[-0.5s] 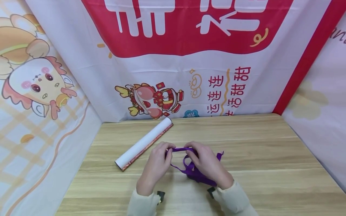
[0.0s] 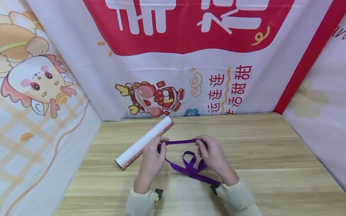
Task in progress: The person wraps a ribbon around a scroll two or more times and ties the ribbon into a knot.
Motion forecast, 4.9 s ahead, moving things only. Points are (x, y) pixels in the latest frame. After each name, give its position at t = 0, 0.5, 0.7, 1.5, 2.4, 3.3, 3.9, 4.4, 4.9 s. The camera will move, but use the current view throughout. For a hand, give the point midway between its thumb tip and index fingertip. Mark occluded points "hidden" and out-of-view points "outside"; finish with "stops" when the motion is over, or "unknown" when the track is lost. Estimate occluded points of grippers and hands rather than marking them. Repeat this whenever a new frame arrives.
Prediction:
purple ribbon: (188, 157) (190, 144) (190, 149) (196, 165) (182, 167) (201, 166) (196, 168) (196, 164) (198, 171)
left hand: (164, 141) (158, 139) (163, 145) (152, 163) (149, 170) (142, 170) (173, 170) (170, 169) (166, 175)
right hand: (192, 140) (198, 143) (202, 149) (219, 157) (183, 167) (222, 160) (199, 166) (198, 165) (203, 167)

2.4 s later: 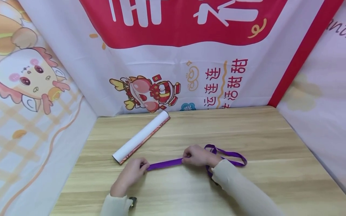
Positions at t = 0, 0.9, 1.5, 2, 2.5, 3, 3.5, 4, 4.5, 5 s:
purple ribbon: (180, 161) (197, 160) (192, 162) (193, 158) (194, 165) (200, 164) (204, 164) stops
left hand: (147, 165) (139, 165) (170, 164) (168, 164) (164, 169) (159, 170) (156, 169) (156, 168) (142, 136) (142, 139)
right hand: (181, 161) (219, 154) (196, 159) (195, 159) (200, 161) (223, 160) (237, 162) (240, 162) stops

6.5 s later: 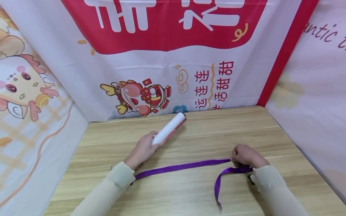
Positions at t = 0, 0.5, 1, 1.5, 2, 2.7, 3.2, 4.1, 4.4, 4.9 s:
white rolled scroll with red edge: (155, 143) (168, 155) (184, 170) (188, 168) (199, 171) (202, 173) stops
purple ribbon: (197, 164) (197, 164) (198, 164) (199, 163) (206, 163) stops
left hand: (158, 138) (168, 149) (181, 161) (187, 158) (200, 165) (179, 162) (167, 167) (150, 162) (149, 161) (147, 165)
right hand: (231, 160) (231, 160) (231, 160) (231, 160) (231, 159) (231, 159) (232, 158) (256, 140) (247, 142) (233, 160)

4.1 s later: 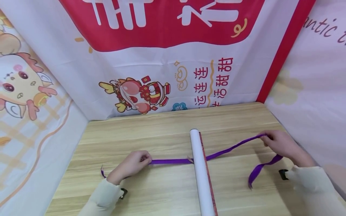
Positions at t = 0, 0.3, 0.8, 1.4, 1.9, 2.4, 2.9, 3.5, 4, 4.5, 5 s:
purple ribbon: (208, 158) (207, 158) (207, 158) (207, 158) (215, 158) (219, 156) (224, 157) (217, 154) (215, 145) (211, 145) (202, 150)
left hand: (150, 160) (149, 158) (147, 162) (158, 154) (214, 127) (211, 144) (218, 162) (210, 152) (198, 137) (200, 140) (175, 129)
right hand: (255, 136) (247, 139) (232, 157) (224, 172) (225, 184) (226, 185) (222, 165) (215, 159) (218, 145) (211, 139) (212, 143)

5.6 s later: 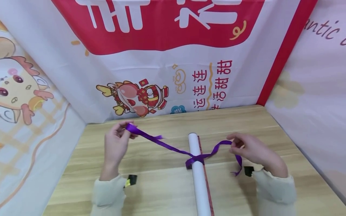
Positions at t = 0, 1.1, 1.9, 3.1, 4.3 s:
left hand: (131, 124) (103, 138) (146, 150) (185, 146) (184, 150)
right hand: (225, 145) (245, 161) (253, 162) (233, 148) (218, 152)

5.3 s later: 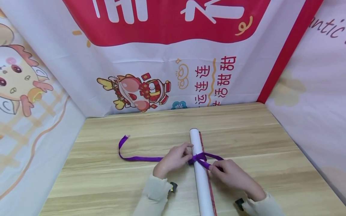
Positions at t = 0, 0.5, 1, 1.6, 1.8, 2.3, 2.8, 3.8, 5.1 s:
left hand: (190, 150) (189, 147) (189, 147) (188, 148) (189, 155) (187, 154) (185, 141) (181, 158) (176, 162)
right hand: (208, 171) (205, 172) (207, 173) (199, 168) (198, 168) (199, 168) (193, 150) (228, 132) (223, 150)

